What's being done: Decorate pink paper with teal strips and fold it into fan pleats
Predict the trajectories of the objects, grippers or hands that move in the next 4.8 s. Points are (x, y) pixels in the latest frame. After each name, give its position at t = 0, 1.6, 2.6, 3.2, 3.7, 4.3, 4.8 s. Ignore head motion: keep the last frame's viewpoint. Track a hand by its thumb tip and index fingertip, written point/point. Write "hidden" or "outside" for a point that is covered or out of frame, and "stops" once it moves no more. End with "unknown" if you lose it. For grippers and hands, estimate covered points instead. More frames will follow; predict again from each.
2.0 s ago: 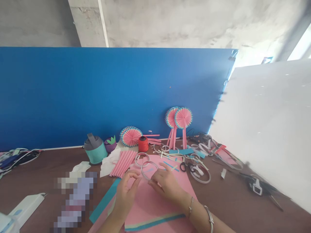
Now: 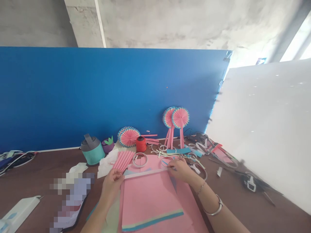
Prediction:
double-sided tape roll: (167, 163) hidden (185, 152) stops
left hand: (124, 175)/(121, 175) (111, 167)/(108, 165) (122, 169)/(122, 165) (122, 180)/(124, 175) (122, 181)/(125, 175) stops

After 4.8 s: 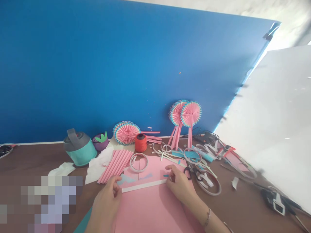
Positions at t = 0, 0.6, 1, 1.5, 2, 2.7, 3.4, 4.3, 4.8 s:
left hand: (116, 191)/(120, 182) (116, 191)/(121, 181) (116, 191)/(121, 182) (116, 191)/(121, 182) (115, 191)/(121, 182) (115, 191)/(121, 182) (114, 190)/(120, 183) (117, 191)/(124, 183) (125, 190)/(126, 187)
right hand: (172, 183)/(165, 170) (173, 183)/(165, 171) (172, 183)/(166, 170) (173, 183)/(166, 171) (173, 183)/(166, 171) (180, 182)/(173, 171) (170, 182)/(166, 177) (173, 187)/(158, 183) (170, 187)/(161, 181)

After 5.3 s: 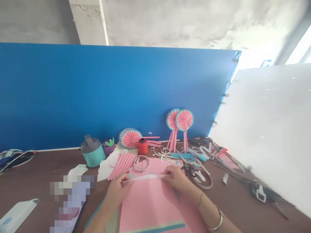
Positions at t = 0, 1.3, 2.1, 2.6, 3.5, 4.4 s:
pink paper sheet with teal border: (150, 203) (154, 193) (157, 193) stops
white tape strip: (147, 177) (149, 169) (165, 168) (160, 166) stops
left hand: (133, 181)/(129, 186) (130, 173)/(128, 182) (134, 175)/(132, 180) (137, 178)/(135, 183) (138, 179)/(137, 183) (139, 180)/(138, 184)
right hand: (165, 178)/(166, 179) (170, 163)/(173, 169) (143, 174)/(139, 178) (138, 176)/(136, 180) (139, 177)/(138, 184) (140, 179)/(140, 185)

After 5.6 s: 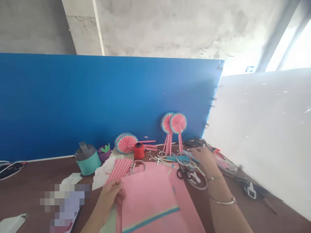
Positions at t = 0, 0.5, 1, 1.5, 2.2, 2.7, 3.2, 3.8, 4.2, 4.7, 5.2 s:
pink paper sheet with teal border: (148, 197) (147, 192) (148, 193) (149, 192) (148, 192) (148, 191) (148, 196) (151, 213) (152, 211) (152, 198) (152, 198)
left hand: (125, 183)/(122, 186) (124, 181)/(121, 184) (125, 181)/(122, 184) (125, 181)/(122, 184) (126, 181)/(123, 184) (126, 180)/(123, 185) (124, 182)/(123, 185) (128, 196)/(123, 198) (129, 196)/(122, 198) (127, 187)/(122, 191) (128, 188)/(121, 192)
right hand: (193, 150)/(192, 152) (167, 162)/(166, 166) (167, 165)/(166, 167) (165, 162)/(164, 165) (166, 160)/(167, 163) (166, 162)/(165, 165) (166, 163)/(168, 168) (171, 168)/(169, 170) (174, 166)/(172, 167) (168, 163)/(167, 166) (168, 166)/(169, 168)

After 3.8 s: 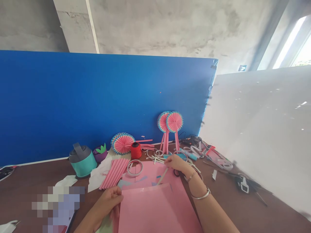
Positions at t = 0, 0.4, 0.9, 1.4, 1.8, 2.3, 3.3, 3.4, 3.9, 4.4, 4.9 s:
pink paper sheet with teal border: (148, 212) (150, 210) (149, 197) (149, 197) (149, 197) (149, 196) stops
left hand: (125, 197)/(120, 199) (126, 197)/(119, 198) (124, 188)/(118, 192) stops

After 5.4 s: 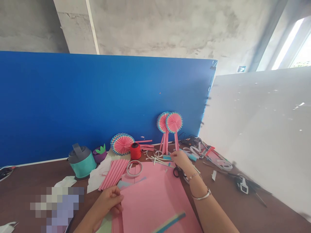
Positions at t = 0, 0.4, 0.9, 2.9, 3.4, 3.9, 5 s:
double-sided tape roll: (179, 157) (179, 157) (179, 157) (179, 157) (174, 157) (166, 186) (166, 186)
pink paper sheet with teal border: (150, 206) (150, 215) (150, 217) (154, 218) (153, 216) (153, 216) (149, 221)
left hand: (127, 195)/(119, 197) (127, 200)/(124, 197) (130, 200)/(125, 200) (135, 204)/(137, 193) (133, 202)/(136, 193) (133, 202)/(135, 193) (122, 179)/(132, 181)
right hand: (173, 160)/(170, 161) (174, 163)/(171, 166) (170, 167)/(165, 166) (188, 151)/(184, 148) (178, 158)/(176, 155) unknown

